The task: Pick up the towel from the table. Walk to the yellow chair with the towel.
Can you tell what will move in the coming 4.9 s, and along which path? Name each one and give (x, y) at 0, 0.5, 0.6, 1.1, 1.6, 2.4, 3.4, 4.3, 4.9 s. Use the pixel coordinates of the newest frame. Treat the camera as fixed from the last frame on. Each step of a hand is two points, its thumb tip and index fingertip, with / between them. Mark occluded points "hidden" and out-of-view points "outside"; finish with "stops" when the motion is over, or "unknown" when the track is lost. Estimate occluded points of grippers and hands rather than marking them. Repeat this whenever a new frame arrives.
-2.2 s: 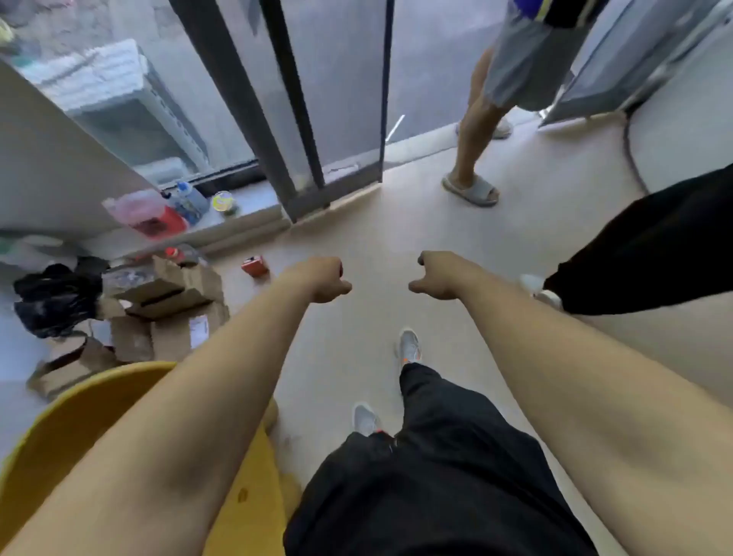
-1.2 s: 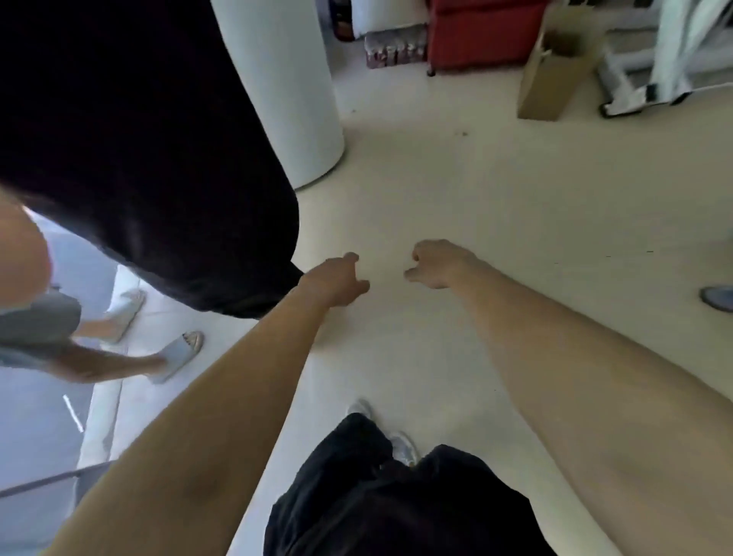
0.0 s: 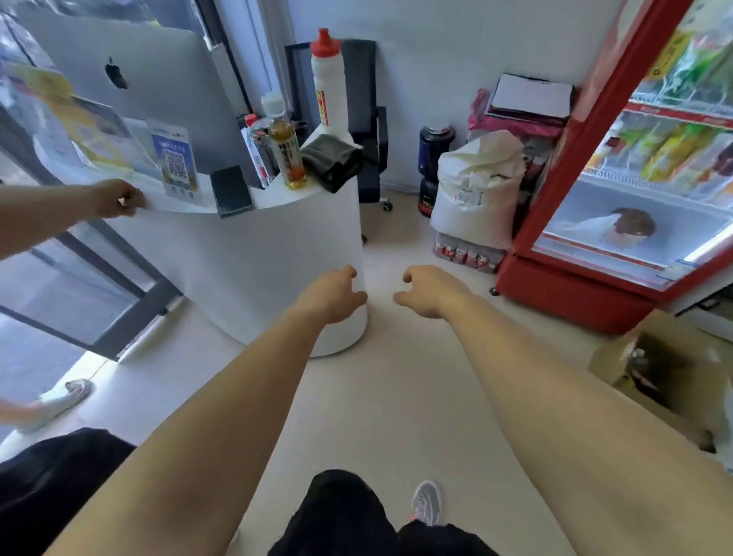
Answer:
dark gray and green towel: (331, 161) (331, 161) (325, 150) (367, 153) (383, 233) outside hidden hidden hidden
left hand: (364, 292)/(351, 272) (369, 174)/(340, 135) (360, 181)/(335, 142) (364, 143)/(357, 137) (366, 214)/(373, 222) outside unknown
right hand: (396, 294)/(406, 275) (380, 167)/(383, 169) (376, 161)/(380, 165) (386, 152)/(372, 176) (383, 208)/(379, 212) outside unknown

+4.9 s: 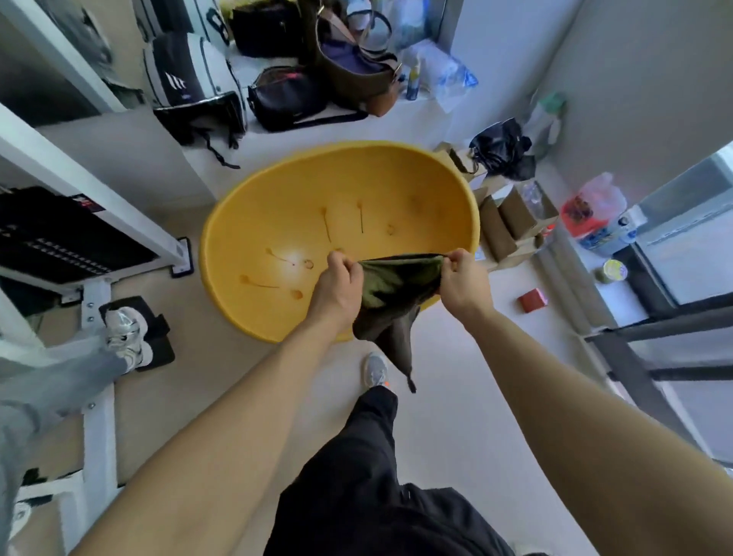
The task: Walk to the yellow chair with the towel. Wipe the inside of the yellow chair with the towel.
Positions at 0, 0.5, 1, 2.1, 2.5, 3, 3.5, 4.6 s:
dark gray and green towel: (395, 300) (403, 199) (398, 164) (402, 209) (408, 243) (373, 293) (347, 310) (349, 267)
left hand: (354, 261)/(349, 269) (348, 204)/(344, 205) (374, 203)/(383, 185) (417, 221)/(404, 214) (410, 260)/(400, 246) (378, 305)/(361, 293) (354, 321)/(330, 310) (347, 265)/(350, 250)
right hand: (449, 255)/(443, 262) (464, 187)/(465, 188) (427, 165)/(414, 161) (419, 218)/(412, 199) (421, 242)/(410, 228) (393, 300)/(385, 292) (368, 323)/(357, 315) (361, 264)/(351, 253)

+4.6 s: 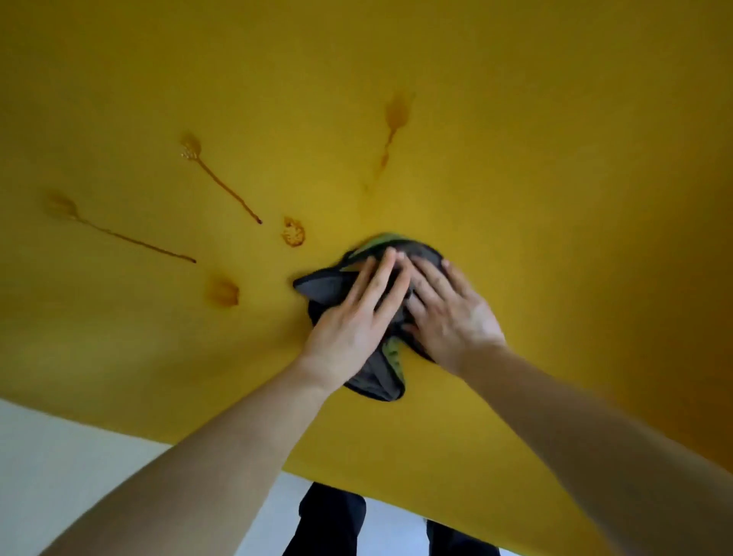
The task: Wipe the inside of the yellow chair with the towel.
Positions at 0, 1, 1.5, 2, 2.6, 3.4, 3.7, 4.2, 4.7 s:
dark gray and green towel: (372, 304) (378, 230) (460, 440) outside outside outside outside outside outside
left hand: (367, 300)/(400, 267) (364, 242)/(372, 216) (486, 466)/(455, 398) outside/(707, 396) outside/(722, 449) outside outside outside (642, 49)/outside
right hand: (406, 311)/(400, 265) (399, 225)/(400, 195) (507, 461)/(494, 399) outside outside outside outside outside outside

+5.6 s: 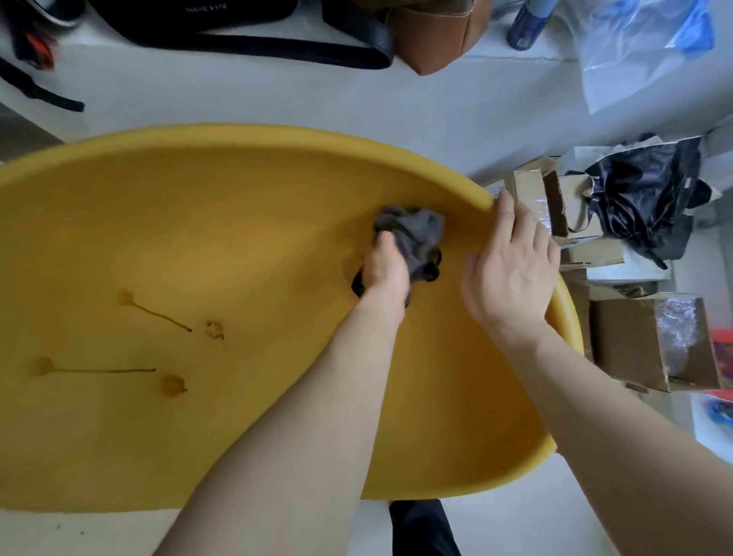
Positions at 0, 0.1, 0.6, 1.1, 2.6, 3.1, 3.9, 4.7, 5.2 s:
dark gray and green towel: (408, 244) (423, 261) (315, 194) (421, 277) (185, 418) (153, 404) (128, 349) outside (35, 431)
left hand: (392, 234)/(397, 238) (432, 257)/(424, 262) (298, 194)/(297, 200) (438, 267)/(434, 270) (75, 428)/(79, 414) outside outside outside outside
right hand: (483, 251)/(513, 191) (484, 248)/(511, 196) (475, 255)/(513, 197) (466, 260)/(506, 195) (191, 452)/(178, 421) (158, 445)/(144, 417) (136, 373)/(117, 346) outside (3, 427)/(50, 390)

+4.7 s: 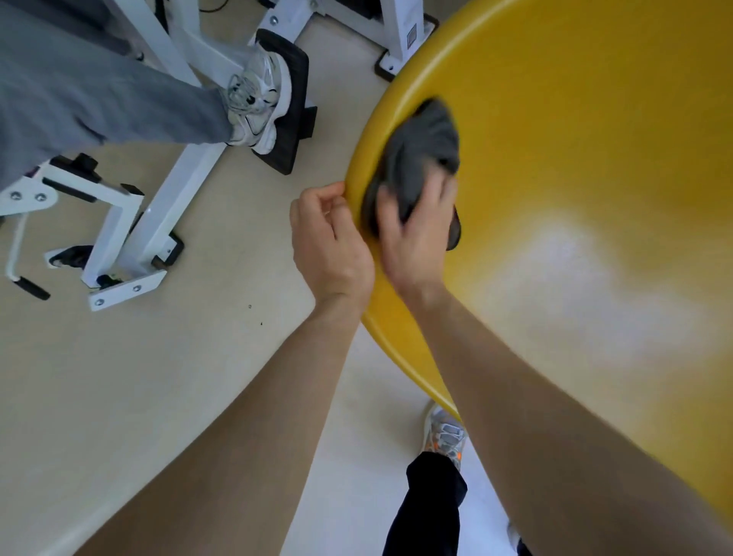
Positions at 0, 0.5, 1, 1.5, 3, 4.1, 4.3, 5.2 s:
dark gray and green towel: (418, 166) (401, 249) (475, 351) (592, 81) (536, 329) (565, 223) (713, 221) outside
left hand: (330, 202)/(335, 187) (337, 255)/(338, 241) (340, 247)/(344, 245) (444, 7)/(416, 52) (444, 272)/(466, 239) (636, 111)/(712, 60) (678, 65)/outside (696, 26)/outside
right hand: (386, 189)/(409, 169) (395, 228)/(427, 218) (444, 343)/(467, 334) (612, 36)/(633, 73) (514, 335)/(554, 327) (530, 257)/(528, 220) (691, 238)/(721, 203) outside

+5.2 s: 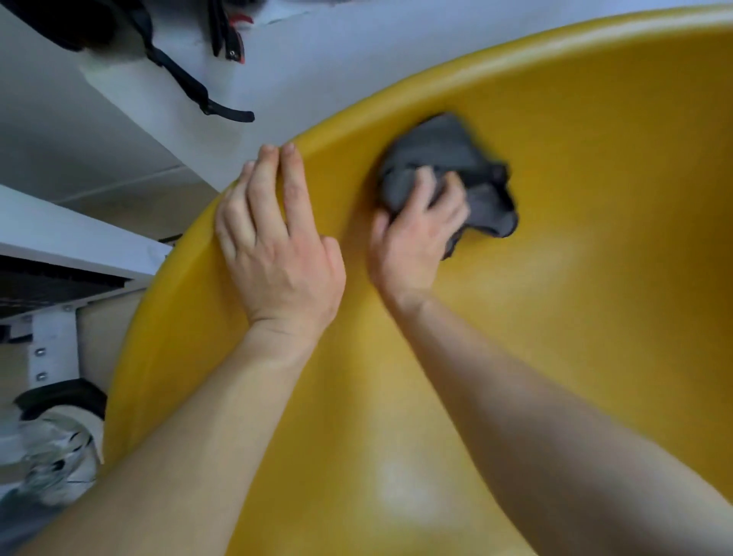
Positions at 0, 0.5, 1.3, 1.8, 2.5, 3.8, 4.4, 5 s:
dark gray and green towel: (444, 178) (342, 188) outside outside outside (174, 424) (162, 441) (183, 478)
left hand: (300, 231)/(278, 149) (158, 283)/(164, 235) (104, 494)/(128, 431) outside outside (116, 400)/(124, 392) (99, 466)/(110, 434) (130, 438)/(112, 437)
right hand: (389, 213)/(420, 171) (288, 231)/(320, 194) outside outside outside (151, 347)/(128, 301) (156, 353)/(116, 305) (139, 356)/(123, 314)

